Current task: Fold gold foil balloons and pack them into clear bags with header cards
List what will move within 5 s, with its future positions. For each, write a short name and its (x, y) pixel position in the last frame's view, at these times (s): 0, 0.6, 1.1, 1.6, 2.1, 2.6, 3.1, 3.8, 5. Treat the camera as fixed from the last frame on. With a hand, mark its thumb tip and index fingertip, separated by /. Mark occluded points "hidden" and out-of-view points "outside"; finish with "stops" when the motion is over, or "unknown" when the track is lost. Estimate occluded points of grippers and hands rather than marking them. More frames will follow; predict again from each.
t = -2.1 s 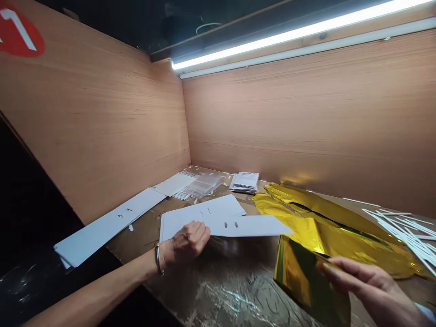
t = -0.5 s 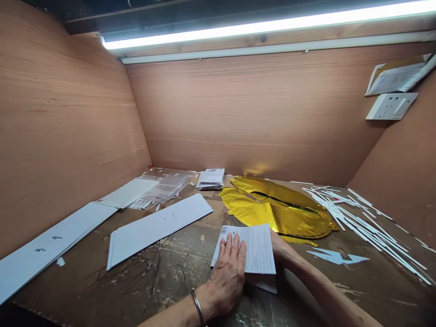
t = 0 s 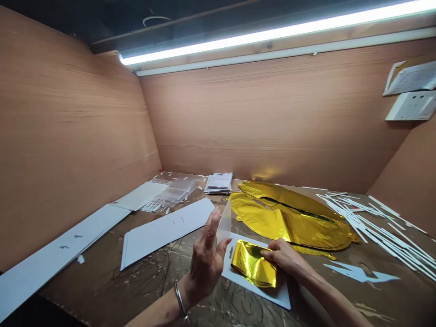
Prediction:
gold foil balloon: (253, 263) (254, 264) (254, 264) (254, 265) (255, 264) (255, 264) (255, 266) (255, 264) (259, 245)
white header card: (235, 263) (227, 254) (230, 255) (227, 251) (226, 251) (226, 250) (225, 251) (228, 251) (243, 253)
left hand: (225, 239)/(220, 215) (214, 231)/(213, 217) (219, 236)/(226, 222) (204, 218)/(203, 217) (208, 233)/(211, 229) (179, 240)/(190, 227) (197, 210)/(203, 217) (220, 206)/(222, 216) (212, 205)/(201, 188)
right hand: (263, 253)/(269, 261) (262, 254)/(271, 260) (262, 253)/(270, 261) (261, 253)/(271, 261) (261, 253)/(272, 261) (261, 253)/(272, 261) (261, 253)/(270, 262) (263, 252)/(263, 256) (269, 235)/(254, 212)

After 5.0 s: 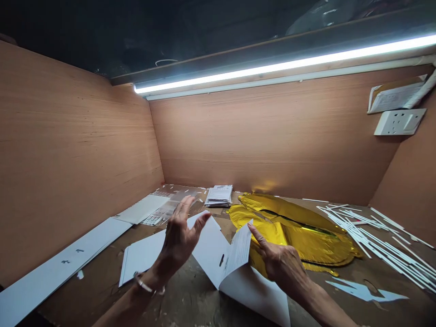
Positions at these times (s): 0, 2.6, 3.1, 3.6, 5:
white header card: (242, 268) hidden hidden (265, 235) (271, 315)
clear plastic bag: hidden (183, 198) (182, 200) (218, 223) (232, 232)
left hand: (210, 218)/(201, 201) (183, 199)/(183, 201) (180, 201)/(179, 204) (217, 228)/(222, 224) (235, 241)/(234, 249)

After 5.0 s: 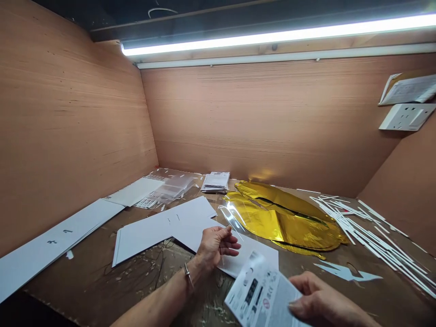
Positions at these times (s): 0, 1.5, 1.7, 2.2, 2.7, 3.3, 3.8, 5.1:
white header card: (266, 295) (319, 319) (308, 307) (301, 296) (300, 286) (283, 255) (258, 247) (260, 244)
clear plastic bag: (230, 218) (334, 289) (321, 286) (305, 279) (301, 284) (283, 260) (261, 254) (261, 248)
white plastic straw: hidden hidden hidden hidden hidden hidden (357, 230) (337, 272)
left hand: (232, 226)/(231, 234) (298, 297)/(302, 307) (288, 281)/(292, 289) (289, 301)/(297, 308) (286, 283)/(294, 279) (282, 270)/(278, 258) (269, 287)/(265, 254) (269, 267)/(265, 266)
right hand: (292, 307)/(283, 304) outside/(353, 318) (344, 302)/(334, 293) (320, 305)/(307, 301) (322, 299)/(304, 288) (299, 277)/(289, 269) (352, 237)/(359, 232) (370, 290)/(356, 289)

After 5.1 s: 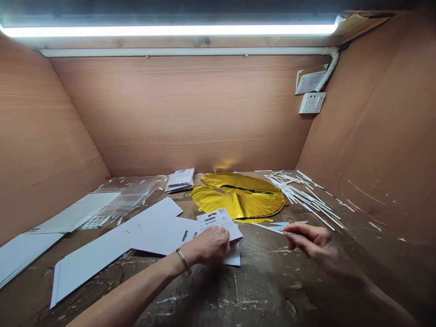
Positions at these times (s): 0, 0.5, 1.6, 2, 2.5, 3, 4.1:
white header card: (219, 226) (220, 225) (220, 229) (223, 234) (224, 236) (223, 235) (200, 210)
clear plastic bag: (221, 230) (221, 228) (225, 235) (225, 238) (226, 243) (225, 241) (200, 210)
white plastic straw: (270, 228) (249, 233) hidden hidden hidden hidden hidden
left hand: (227, 243)/(225, 244) (230, 238)/(226, 243) (235, 249)/(229, 246) (235, 241)/(230, 225) (236, 242)/(230, 225) (232, 253)/(231, 236) (189, 224)/(184, 211)
right hand: (287, 232)/(282, 236) (262, 240)/(257, 248) (249, 243)/(247, 246) (248, 252)/(246, 259) (255, 289)/(256, 299) (297, 242)/(280, 229) (216, 217)/(219, 206)

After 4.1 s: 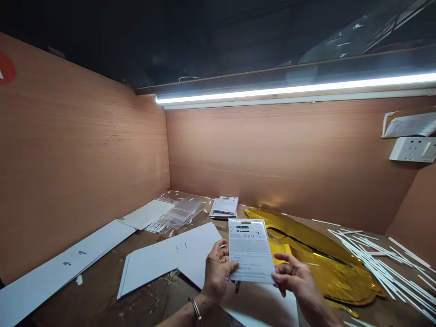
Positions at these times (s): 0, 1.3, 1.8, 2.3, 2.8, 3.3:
white header card: (250, 251) (225, 204) stops
clear plastic bag: (250, 251) (225, 204) stops
gold foil balloon: (313, 263) (313, 263) (303, 244) (299, 235) (300, 221) (293, 229)
right hand: (273, 270)/(275, 256) (430, 325)/outside (333, 256)/(331, 250) (329, 249)/(332, 255) (326, 222)/(332, 226) (316, 213)/(322, 220)

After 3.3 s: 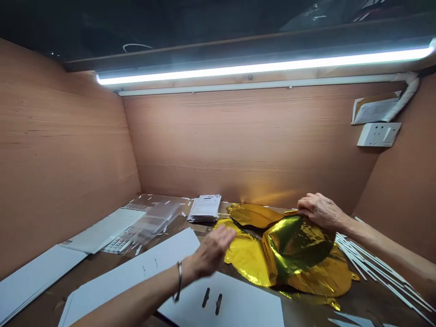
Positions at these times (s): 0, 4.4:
gold foil balloon: (276, 250) (260, 317)

